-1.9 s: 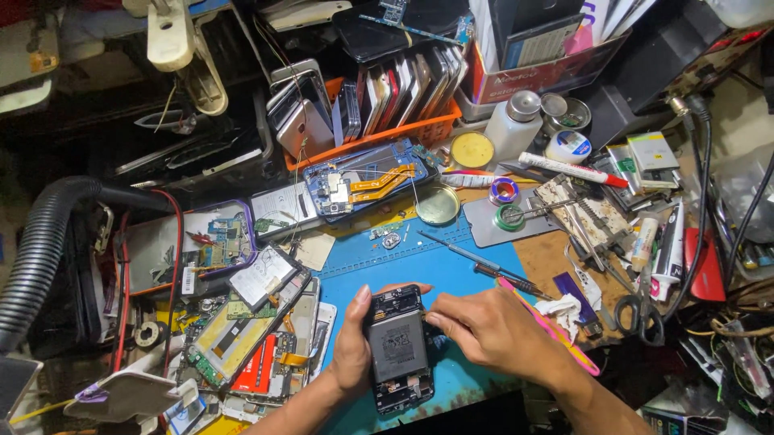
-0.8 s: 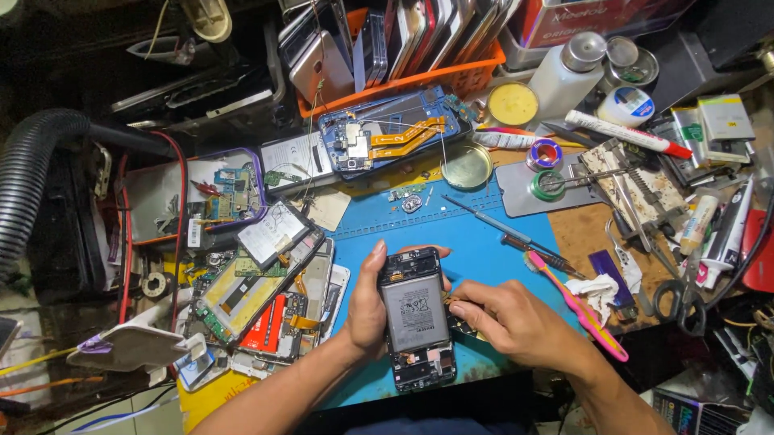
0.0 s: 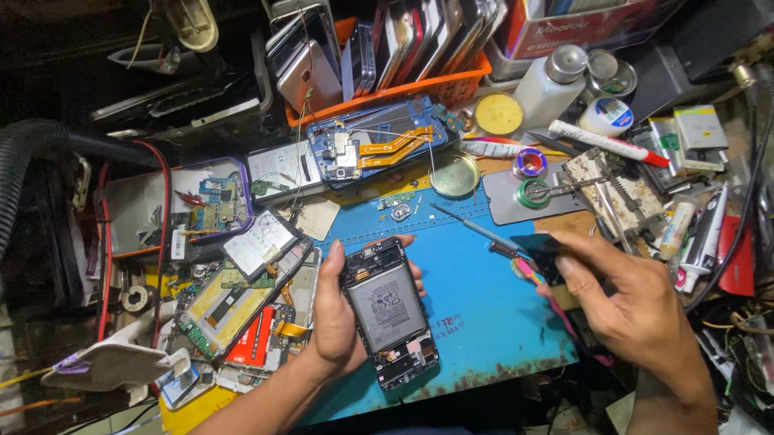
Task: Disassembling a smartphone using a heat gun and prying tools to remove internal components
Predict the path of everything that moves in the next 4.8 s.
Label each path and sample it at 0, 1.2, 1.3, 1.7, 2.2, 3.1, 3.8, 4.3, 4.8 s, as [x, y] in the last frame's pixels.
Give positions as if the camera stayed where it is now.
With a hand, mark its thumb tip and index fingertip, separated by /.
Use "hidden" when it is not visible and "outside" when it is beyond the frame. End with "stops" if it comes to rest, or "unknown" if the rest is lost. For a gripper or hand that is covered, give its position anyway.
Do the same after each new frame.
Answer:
opened black smartphone with battery exposed: [388, 312] [403, 315] [398, 313] [398, 313] [395, 311] [417, 331] [404, 315] [411, 323] [412, 324]
thin black pry card: [547, 256] [561, 110] [502, 209] [444, 266] [440, 270] [583, 108] [571, 54] [543, 177] [462, 303]
left hand: [334, 243]/[410, 240] [363, 252]/[420, 253] [353, 252]/[418, 250] [348, 256]/[419, 252] [347, 254]/[412, 248] [447, 293]/[435, 291] [468, 366]/[471, 305] [436, 362]/[461, 327] [430, 404]/[446, 343]
right hand: [564, 265]/[547, 238] [564, 121]/[562, 121] [511, 209]/[510, 203] [446, 268]/[448, 268] [443, 272]/[445, 272] [596, 108]/[598, 101] [583, 44]/[586, 42] [552, 180]/[557, 177] [468, 302]/[474, 298]

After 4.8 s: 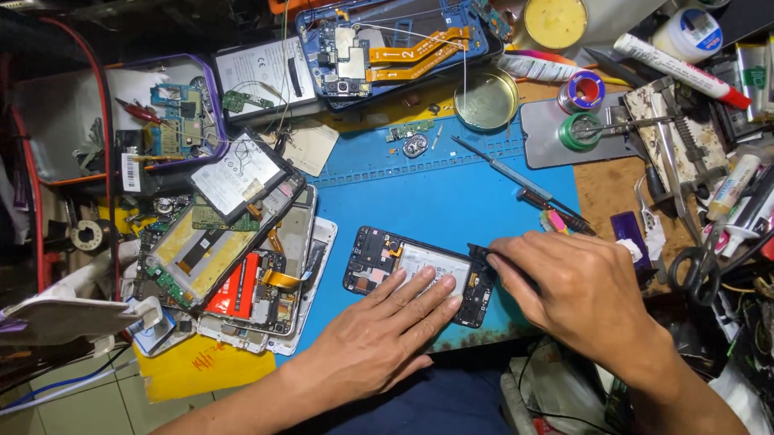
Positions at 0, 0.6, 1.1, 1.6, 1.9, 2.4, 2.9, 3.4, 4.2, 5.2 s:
thin black pry card: [483, 260] [422, 243] [411, 245] [409, 238] [414, 219] [420, 228] [420, 231] hidden hidden [452, 254]
left hand: [434, 360]/[459, 302] [430, 357]/[452, 304] [430, 358]/[452, 302] [434, 376]/[418, 301] [427, 349]/[418, 277] [428, 346]/[423, 278] [428, 345]/[423, 279] [428, 343]/[424, 279] stops
right hand: [490, 259]/[498, 254] [428, 246]/[438, 239] [425, 245]/[431, 241] [435, 245]/[441, 246] [418, 226]/[446, 227] [438, 237]/[444, 233] [441, 234]/[447, 236] [442, 243]/[443, 236] [455, 247]/[450, 241] [457, 254]/[479, 255]

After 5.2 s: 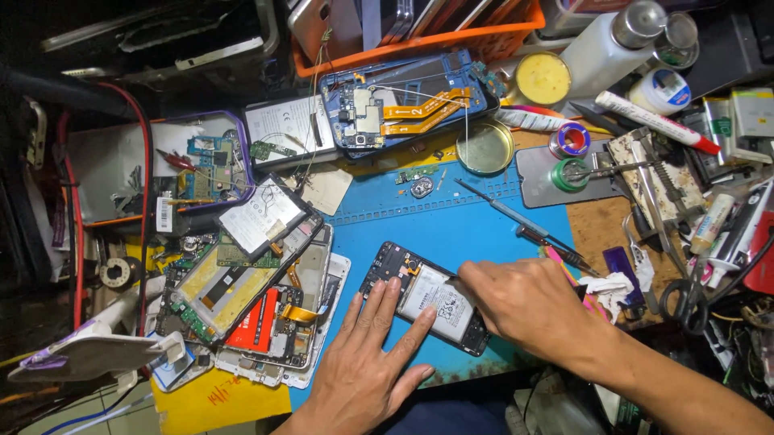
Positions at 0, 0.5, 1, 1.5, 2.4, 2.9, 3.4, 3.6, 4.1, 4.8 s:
thin black pry card: [457, 285] [452, 279] [447, 273] [442, 266] [456, 275] [462, 279] [481, 283] [532, 258] [536, 243] [540, 223]

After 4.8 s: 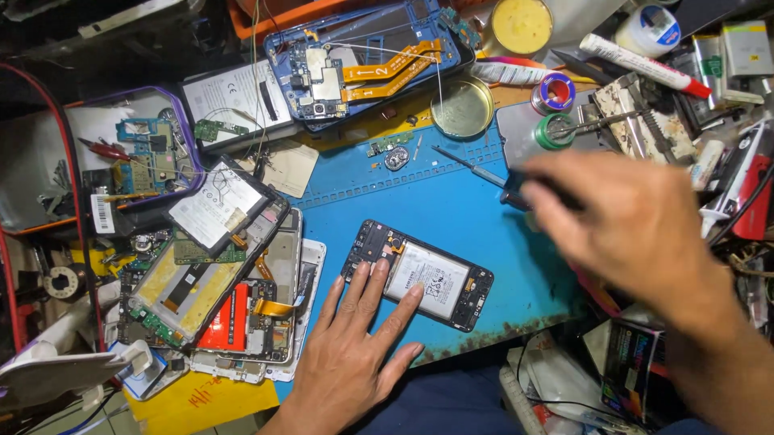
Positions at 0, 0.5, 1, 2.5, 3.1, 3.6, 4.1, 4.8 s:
opened black smartphone with battery exposed: [417, 275] [416, 275] [414, 275] [420, 277] [428, 279] [418, 283] stops
thin black pry card: [526, 190] [478, 266] [471, 265] [519, 208] [557, 173] [599, 133] [502, 294] [476, 266]
left hand: [421, 346]/[420, 287] [421, 345]/[421, 286] [422, 344]/[421, 286] [423, 346]/[422, 289] [435, 319]/[450, 243] [437, 323]/[412, 259] [419, 277]/[393, 275] [407, 276]/[398, 267]
right hand: [531, 187]/[530, 162] [483, 268]/[484, 261] [475, 269]/[477, 264] [523, 215]/[525, 203] unknown

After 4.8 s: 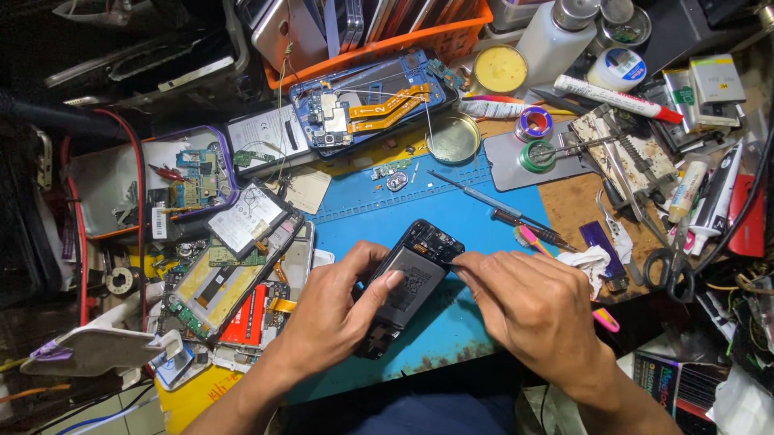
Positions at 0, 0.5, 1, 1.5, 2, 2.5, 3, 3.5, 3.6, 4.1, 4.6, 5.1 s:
opened black smartphone with battery exposed: [405, 288] [392, 283] [383, 286] [377, 288] [383, 304] [393, 305] [388, 305] [396, 311] [397, 313] [391, 303] stops
thin black pry card: [452, 266] [433, 261] [446, 268] [448, 277] [446, 300] [462, 297] [453, 301] [452, 302] [453, 304] [444, 302] [446, 309] [440, 308]
left hand: [394, 276]/[390, 271] [386, 272]/[381, 270] [374, 267]/[370, 271] [353, 255]/[400, 244] [375, 268]/[417, 274] [378, 268]/[425, 259] [373, 265]/[423, 260] [379, 275]/[424, 297] [381, 276]/[426, 300] [368, 263]/[423, 282] [375, 269]/[426, 289] [369, 268]/[427, 281]
right hand: [459, 269]/[456, 263] [450, 264]/[437, 259] [444, 260]/[445, 258] [447, 269]/[455, 290] [438, 294]/[447, 305] [457, 291]/[461, 298] [457, 296]/[465, 307] [454, 301]/[462, 301] [456, 299]/[462, 299] [439, 290]/[443, 307] [440, 299]/[444, 308] [438, 299]/[431, 305]

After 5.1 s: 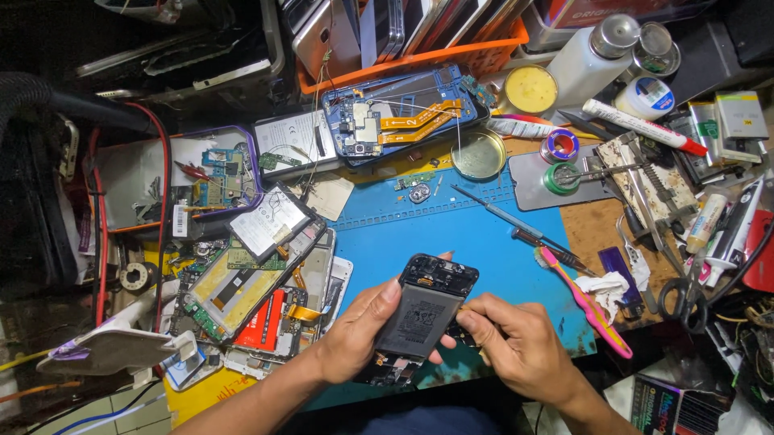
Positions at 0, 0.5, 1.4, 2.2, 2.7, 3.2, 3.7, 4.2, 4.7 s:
opened black smartphone with battery exposed: [417, 321] [418, 319] [415, 315] [400, 298] [403, 295] [404, 297] [407, 302] [413, 309] [423, 320]
thin black pry card: [463, 327] [467, 313] [464, 319] [566, 270] [496, 275] [471, 282] [465, 283] [473, 284] [477, 296]
left hand: [399, 284]/[452, 299] [393, 283]/[448, 299] [397, 287]/[440, 290] [377, 272]/[429, 268] [384, 274]/[424, 262] [370, 274]/[428, 269] [369, 276]/[434, 275] [375, 282]/[442, 288] [393, 282]/[454, 300]
right hand: [462, 318]/[453, 323] [465, 305]/[465, 316] [467, 311]/[458, 320] [584, 282]/[592, 269] [485, 296]/[500, 289] [474, 280]/[483, 258] [460, 293]/[464, 267] [486, 289]/[492, 300] [477, 302]/[487, 309]

